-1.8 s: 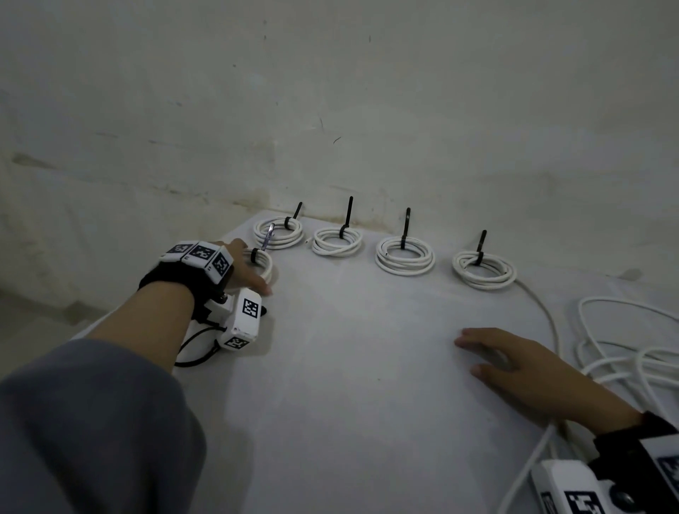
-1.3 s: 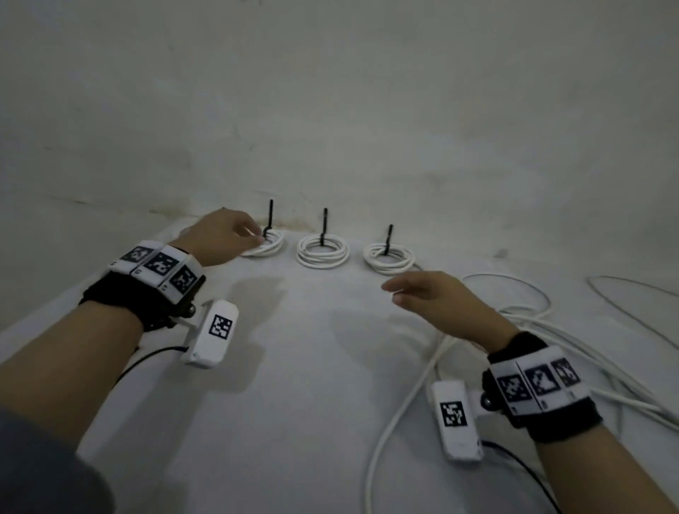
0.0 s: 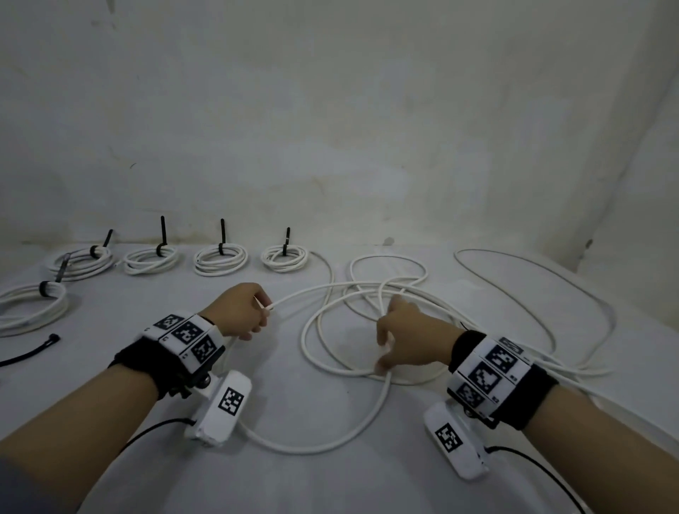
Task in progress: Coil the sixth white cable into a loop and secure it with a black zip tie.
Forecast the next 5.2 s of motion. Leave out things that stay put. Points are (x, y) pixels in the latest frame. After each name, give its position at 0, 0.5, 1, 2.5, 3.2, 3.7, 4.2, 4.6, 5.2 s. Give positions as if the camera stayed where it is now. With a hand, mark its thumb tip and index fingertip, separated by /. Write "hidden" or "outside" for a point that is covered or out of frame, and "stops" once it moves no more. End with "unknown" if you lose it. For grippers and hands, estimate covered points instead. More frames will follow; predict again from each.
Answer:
white cable: (345, 355) (349, 338) (369, 304) (298, 268) (325, 265) (307, 249) (314, 260) (308, 254) (262, 192)
left hand: (262, 311)/(268, 310) (293, 306)/(290, 294) (291, 229)/(287, 255) (181, 185)/(188, 194) (298, 206)/(305, 235) (287, 201)/(288, 227) (294, 214)/(302, 237) (291, 208)/(279, 228) (186, 180)/(183, 196)
right hand: (374, 369)/(385, 350) (399, 281)/(387, 256) (408, 221)/(372, 210) (353, 291)/(305, 269) (336, 222)/(319, 211) (320, 198)/(320, 219) (311, 206)/(324, 232) (316, 190)/(312, 218) (345, 207)/(338, 195)

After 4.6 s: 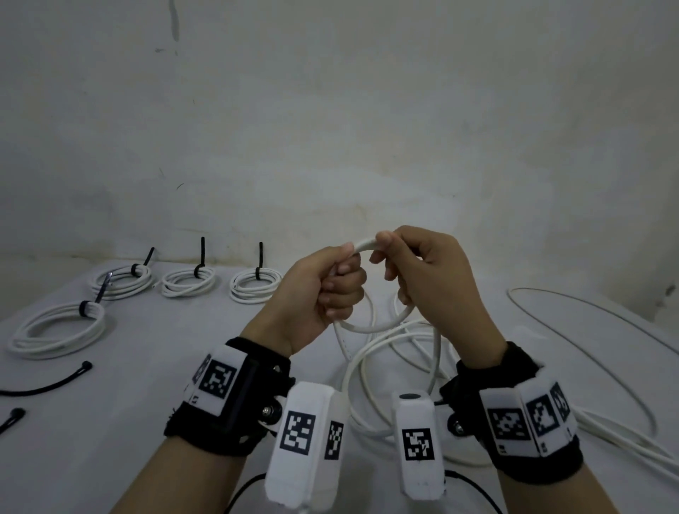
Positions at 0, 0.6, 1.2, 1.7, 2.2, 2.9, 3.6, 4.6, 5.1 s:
white cable: (373, 307) (324, 230) (290, 221) (302, 254) (366, 287) (386, 292) (369, 289) (382, 279) (325, 239)
left hand: (351, 247)/(337, 270) (238, 211)/(234, 229) (199, 207)/(197, 224) (269, 215)/(267, 231) (349, 242)/(353, 265) (359, 232)/(354, 266) (348, 242)/(367, 245) (350, 226)/(346, 262) (272, 206)/(277, 230)
right hand: (381, 228)/(374, 259) (408, 246)/(402, 233) (387, 267)/(383, 255) (348, 305)/(325, 313) (369, 249)/(375, 246) (384, 240)/(376, 228) (385, 248)/(366, 234) (393, 226)/(375, 224) (397, 250)/(381, 242)

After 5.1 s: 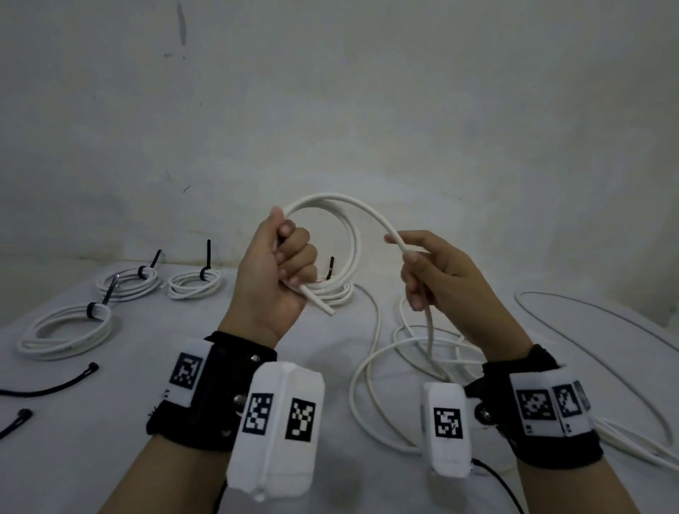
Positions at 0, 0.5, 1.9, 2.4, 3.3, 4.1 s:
white cable: (331, 242) (261, 225) (372, 292) (369, 305) (293, 238) (324, 262)
left hand: (278, 208)/(283, 233) (206, 198)/(216, 222) (375, 277)/(372, 275) (365, 245)/(349, 274) (236, 201)/(247, 236) (290, 215)/(300, 246)
right hand: (403, 253)/(387, 245) (396, 291)/(384, 294) (401, 261)/(370, 232) (375, 265)/(358, 252) (413, 261)/(408, 244) (359, 306)/(333, 310)

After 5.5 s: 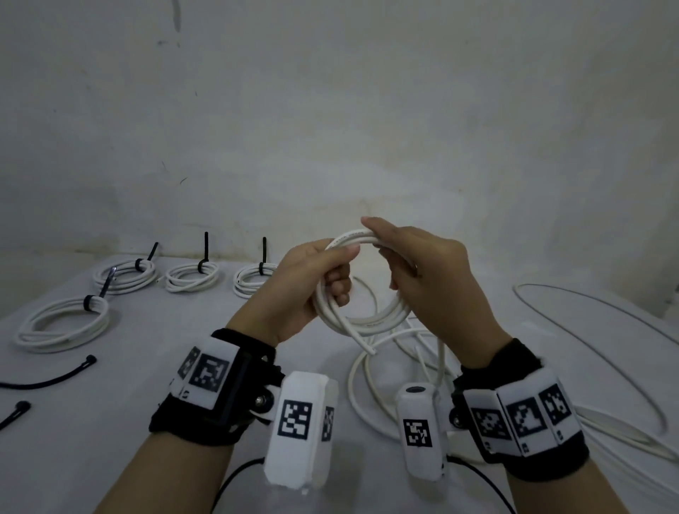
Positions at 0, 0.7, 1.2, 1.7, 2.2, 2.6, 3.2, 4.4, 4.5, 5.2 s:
white cable: (363, 283) (362, 286) (325, 253) (274, 235) (276, 236) (330, 253) (375, 306) (365, 293) (366, 293) (372, 296)
left hand: (355, 248)/(347, 261) (349, 227)/(356, 265) (274, 199)/(283, 237) (210, 202)/(235, 234) (208, 201)/(238, 230) (290, 204)/(310, 245) (359, 222)/(359, 279) (366, 232)/(344, 261) (367, 233)/(345, 263) (367, 230)/(351, 266)
right hand: (389, 249)/(368, 217) (386, 250)/(365, 225) (390, 253)/(370, 226) (405, 265)/(381, 239) (395, 294)/(364, 293) (350, 300)/(335, 303) (364, 250)/(365, 251) (391, 235)/(390, 246) (390, 235)/(387, 244) (393, 257)/(380, 262)

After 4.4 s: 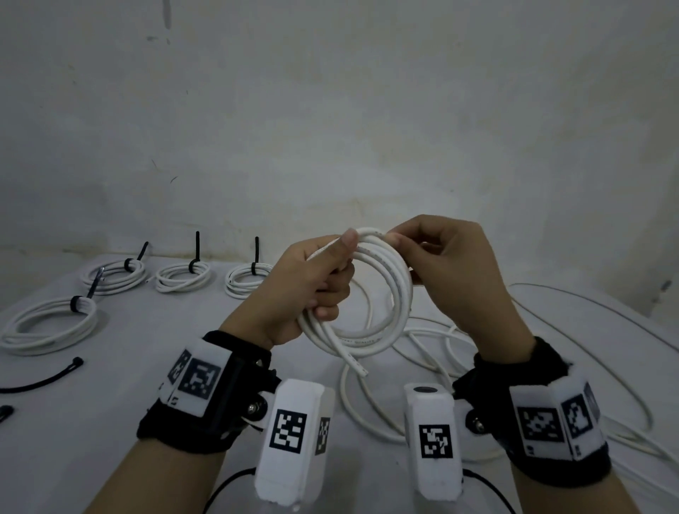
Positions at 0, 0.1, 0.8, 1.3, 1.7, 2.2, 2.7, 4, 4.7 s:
white cable: (356, 293) (357, 293) (363, 296) (348, 274) (349, 286) (356, 267) (349, 273) (361, 248) (366, 250)
left hand: (357, 231)/(335, 261) (358, 233)/(336, 263) (358, 229)/(343, 266) (333, 211)/(321, 248) (343, 221)/(338, 261) (349, 246)/(337, 206) (339, 233)/(343, 209) (357, 293)/(348, 219) (361, 274)/(356, 229)
right hand: (383, 234)/(382, 246) (382, 235)/(378, 243) (385, 257)/(371, 261) (374, 240)/(357, 230) (357, 252)/(361, 232) (373, 231)/(374, 220) (359, 252)/(361, 215) (404, 203)/(393, 210) (406, 204)/(399, 211)

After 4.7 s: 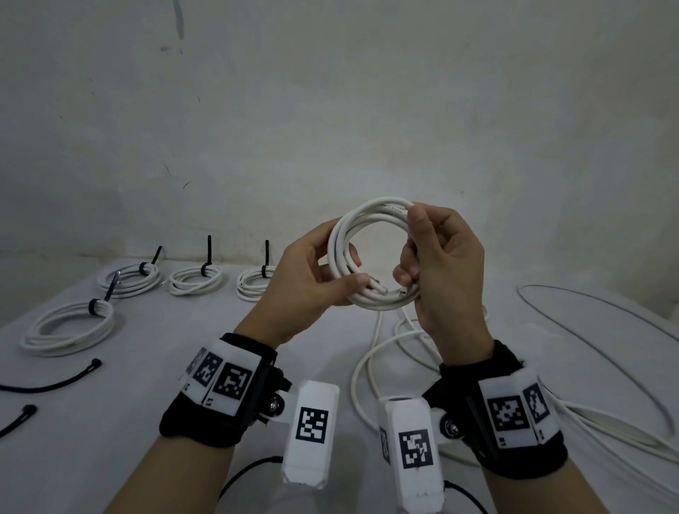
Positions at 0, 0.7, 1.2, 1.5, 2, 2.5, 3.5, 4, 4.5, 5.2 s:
white cable: (376, 253) (371, 259) (360, 269) (366, 271) (361, 268) (333, 292) (320, 306) (341, 291) (333, 289) (337, 285)
black zip tie: (48, 387) (48, 387) (48, 387) (48, 387) (48, 387) (48, 387) (115, 285) (313, 279) (337, 233) (336, 224)
left hand: (371, 276)/(365, 232) (341, 229)/(366, 230) (331, 223)/(357, 218) (335, 228)/(361, 221) (332, 225)/(356, 215) (295, 260)/(308, 251) (130, 272)/(137, 278) (326, 293)/(326, 291) (342, 259)/(330, 237) (337, 237)/(343, 226)
right hand: (415, 207)/(408, 214) (405, 211)/(397, 218) (381, 223)/(383, 231) (369, 235)/(381, 235) (412, 208)/(381, 258) (364, 235)/(362, 280) (351, 252)/(350, 293) (376, 240)/(363, 283) (365, 236)/(356, 268) (369, 232)/(353, 258)

